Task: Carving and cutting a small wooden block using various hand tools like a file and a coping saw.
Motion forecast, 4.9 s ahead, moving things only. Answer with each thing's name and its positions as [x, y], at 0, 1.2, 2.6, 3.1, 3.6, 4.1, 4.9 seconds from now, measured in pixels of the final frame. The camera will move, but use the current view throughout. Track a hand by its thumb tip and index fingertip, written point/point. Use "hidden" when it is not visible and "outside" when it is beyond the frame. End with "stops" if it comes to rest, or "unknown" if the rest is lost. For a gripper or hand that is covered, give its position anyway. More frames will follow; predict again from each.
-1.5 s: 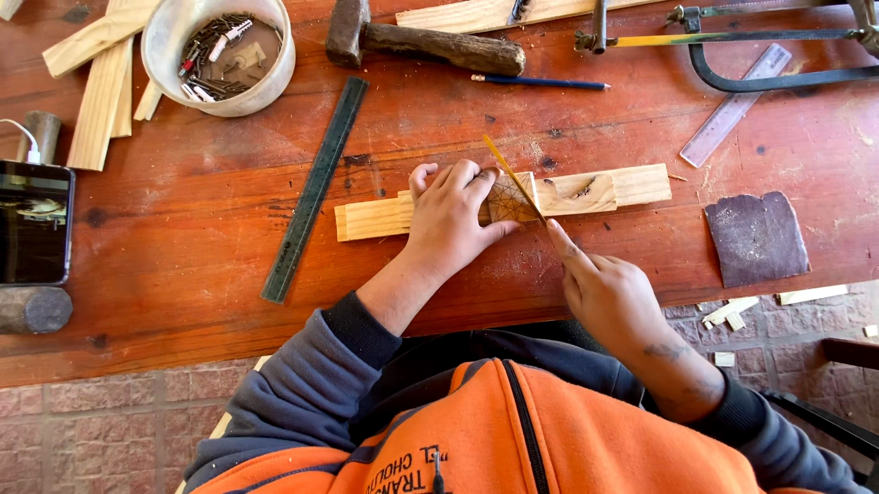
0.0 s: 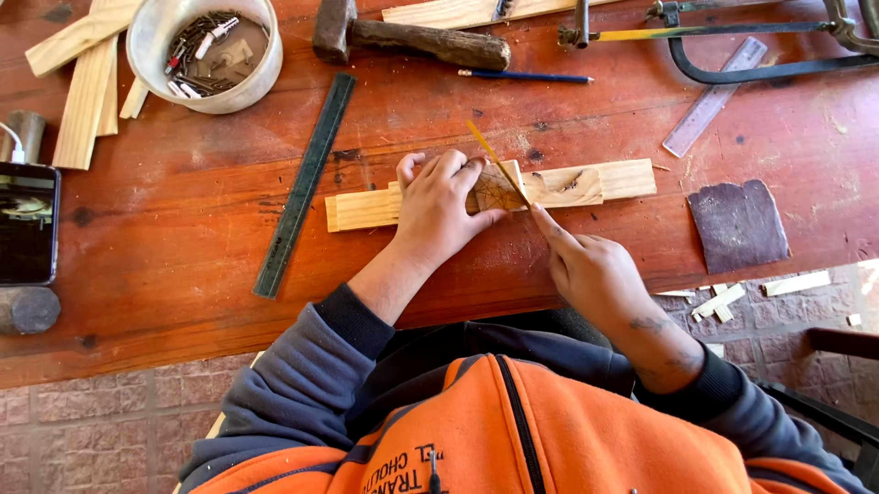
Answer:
small square wooden block with star markings: [496, 188] [497, 190] [497, 192] [507, 186] [515, 185] stops
yellow and green loose hacksaw blade: [519, 191] [535, 212] [564, 209] [540, 215] [524, 207] stops
left hand: [498, 218]/[481, 166] [501, 220]/[480, 166] [496, 221]/[494, 154] [495, 222]/[495, 179] [500, 215]/[493, 184] [499, 213]/[491, 187] [498, 219]/[514, 141]
right hand: [556, 247]/[530, 211] [572, 269]/[548, 230] [573, 243]/[570, 190] [559, 255]/[546, 212] [543, 256]/[526, 208] [544, 258]/[523, 211] [554, 262]/[529, 219]

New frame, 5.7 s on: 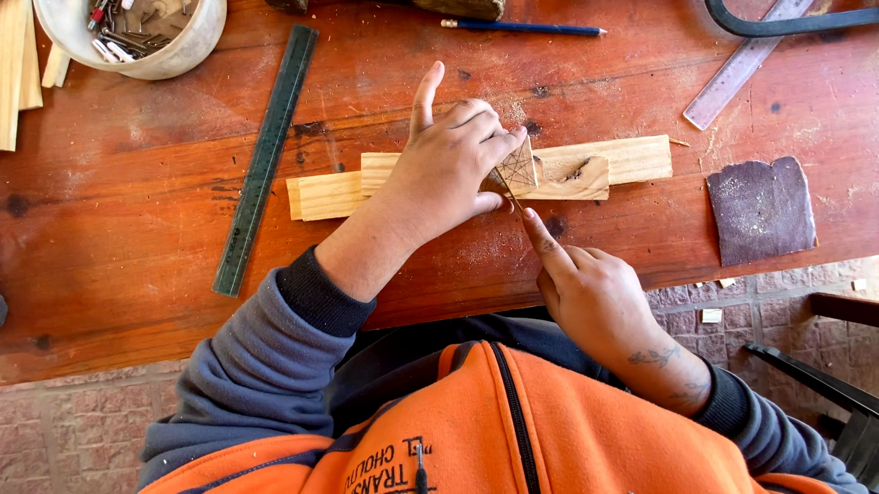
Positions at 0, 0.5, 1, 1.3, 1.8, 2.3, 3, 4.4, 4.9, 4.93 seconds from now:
small square wooden block with star markings: [510, 167] [510, 167] [510, 165] [510, 165] [510, 164] [510, 165] [510, 162] [488, 167] [479, 130] [477, 137]
yellow and green loose hacksaw blade: [511, 195] [508, 190] [509, 190] [510, 190] [503, 184] [504, 186] [501, 181] [565, 225] [597, 205] [594, 205]
left hand: [496, 203]/[522, 133] [500, 199]/[522, 132] [502, 198]/[522, 130] [501, 201]/[521, 132] [498, 198]/[514, 134] [500, 196]/[516, 138] [498, 192]/[515, 137] [489, 155]/[509, 90] [482, 143]/[460, 150] [482, 144]/[460, 150]
right hand: [543, 270]/[529, 213] [534, 255]/[524, 199] [538, 261]/[528, 205] [546, 264]/[532, 205] [526, 249]/[517, 189] [540, 249]/[515, 205] [527, 235]/[506, 189] [617, 281]/[589, 243] [619, 265]/[612, 224] [617, 264]/[609, 224]

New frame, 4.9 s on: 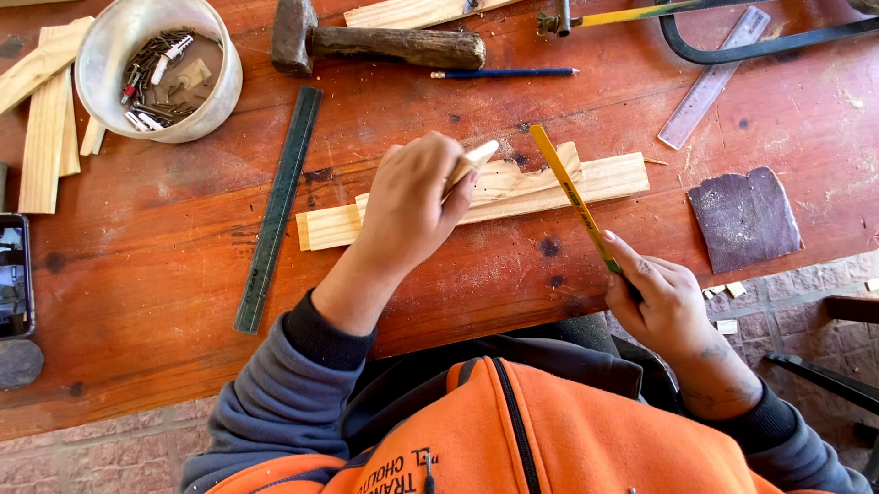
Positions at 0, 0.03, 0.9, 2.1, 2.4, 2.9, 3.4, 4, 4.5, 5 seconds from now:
small square wooden block with star markings: [471, 163] [470, 169] [465, 187] [482, 207] [480, 203] [480, 205] [475, 216] [480, 221] [485, 220] [445, 198]
yellow and green loose hacksaw blade: [589, 222] [586, 222] [517, 171] [509, 220] [506, 222] [465, 220] [493, 227] [461, 238] [486, 232] [539, 194]
left hand: [475, 175]/[455, 182] [475, 175]/[456, 182] [450, 170]/[475, 181] [474, 184]/[486, 204] [469, 180]/[480, 204] [472, 180]/[482, 210] [454, 190]/[479, 223] [467, 209]/[484, 233] [479, 209]/[492, 249] [431, 186]/[435, 242]
right hand: [616, 278]/[604, 239] [614, 277]/[602, 239] [545, 233]/[533, 213] [521, 218]/[529, 222] [517, 221]/[530, 225] [517, 221]/[531, 229] [517, 222]/[532, 232] [520, 218]/[539, 225] [530, 216]/[540, 218] [574, 189]/[584, 198]

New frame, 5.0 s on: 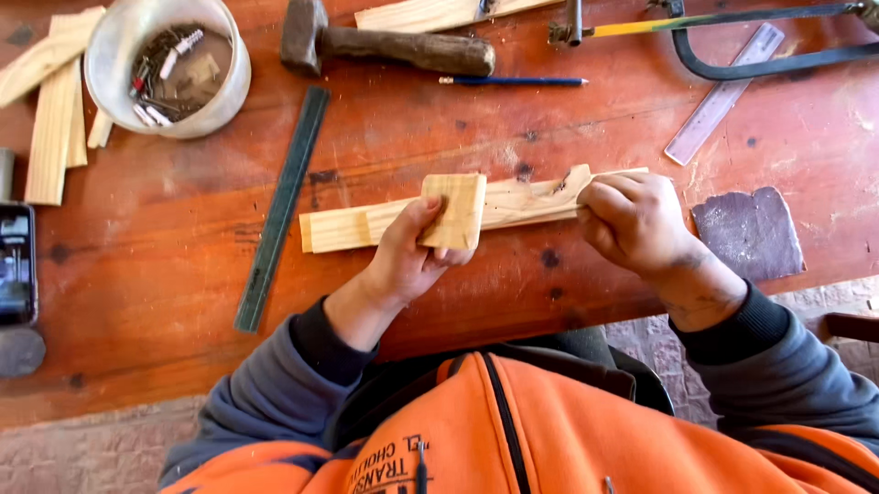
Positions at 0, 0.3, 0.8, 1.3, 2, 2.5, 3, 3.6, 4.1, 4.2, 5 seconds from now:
small square wooden block with star markings: [452, 211] [454, 223] [476, 195] [494, 216] [491, 197] [492, 196] [496, 209] [492, 209] [491, 206] [492, 209] [479, 203]
yellow and green loose hacksaw blade: [546, 211] [577, 190] [580, 196] [553, 224] [520, 233] [517, 233] [515, 235] [511, 231] [505, 225] [518, 233] [545, 171]
left hand: [438, 199]/[440, 255] [446, 213]/[449, 253] [477, 214]/[456, 170] [483, 253]/[502, 180] [481, 236]/[458, 180] [482, 235]/[441, 165] [472, 240]/[512, 189] [471, 248]/[517, 192] [472, 247]/[515, 190] [473, 250]/[515, 191] [468, 260]/[504, 126]
right hand: [580, 207]/[590, 216] [594, 193]/[593, 204] [588, 241]/[586, 183] [571, 263]/[555, 210] [556, 287]/[525, 239] [556, 290]/[521, 239] [556, 285]/[524, 245] [561, 278]/[524, 242] [552, 272]/[517, 237] [566, 280]/[528, 242] [659, 279]/[641, 233]

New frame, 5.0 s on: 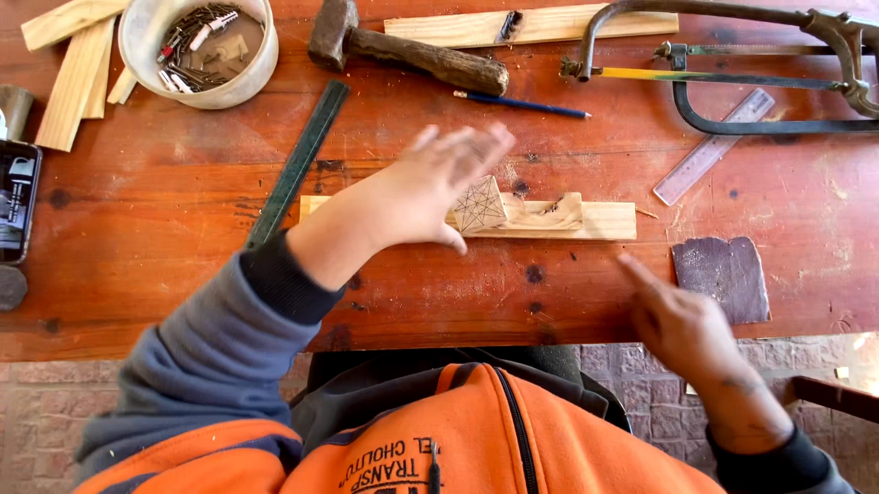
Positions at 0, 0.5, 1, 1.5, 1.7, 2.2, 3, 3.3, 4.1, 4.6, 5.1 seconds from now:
small square wooden block with star markings: [477, 207] [467, 214] [464, 176] [506, 184] [522, 185] [569, 170] [507, 174] [486, 182] [470, 266] [468, 275] [423, 264]
yellow and green loose hacksaw blade: [543, 188] [565, 153] [575, 139] stops
black hacksaw with yellow handle: [797, 93] [797, 93] [797, 93] [797, 93] [797, 93] [776, 104] [833, 127] [759, 116] [434, 240] [451, 291] [512, 286]
left hand: [458, 261]/[510, 138] [464, 220]/[449, 197] [454, 164]/[462, 174] [508, 188]/[501, 179] [523, 191]/[518, 177] [569, 167]/[566, 161] [499, 170]/[506, 162] [479, 178]/[488, 167] [466, 238]/[468, 272] [458, 249]/[469, 262] [403, 239]/[410, 254]
right hand: [636, 305]/[625, 258] [577, 191]/[582, 174] [505, 248]/[498, 178] [542, 259]/[533, 193] [643, 180]/[656, 136] [833, 146]/[840, 119] [864, 113]/outside [855, 126]/[870, 140] [621, 277]/[615, 289] [591, 296]/[593, 292] [612, 285]/[646, 270]

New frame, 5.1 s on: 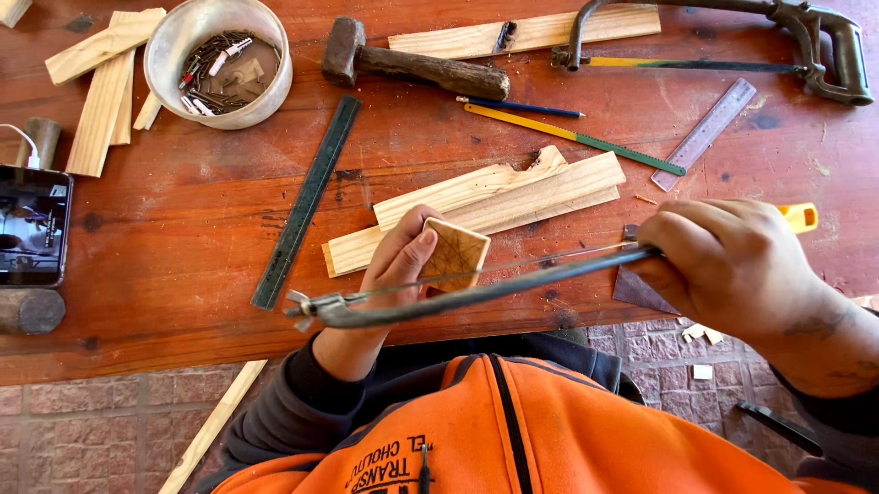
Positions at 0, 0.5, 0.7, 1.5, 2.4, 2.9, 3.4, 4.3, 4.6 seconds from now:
small square wooden block with star markings: [452, 257] [425, 204] [473, 208] [548, 191] [519, 250] [500, 343] stops
black hacksaw with yellow handle: [536, 272] [690, 192] [747, 170] [764, 167] stops
rusty metal tube-frame hacksaw: [728, 36] [728, 36] [728, 36] [719, 37] [673, 82] [448, 303] [411, 348] [396, 364] [397, 357]
left hand: [433, 234]/[439, 248] [405, 187]/[419, 196] [457, 190]/[470, 197] [542, 170]/[546, 183] [510, 229]/[518, 238] [498, 313]/[488, 345] [503, 323]/[516, 322] [497, 335]/[508, 326] [498, 331]/[508, 325]
right hand: [631, 262]/[659, 248] [731, 214]/[747, 221] [764, 198]/[781, 210] [742, 29]/outside [742, 229]/[751, 230] [635, 434]/[637, 424] [613, 437]/[608, 409] [603, 443]/[597, 411] [599, 437]/[595, 407]

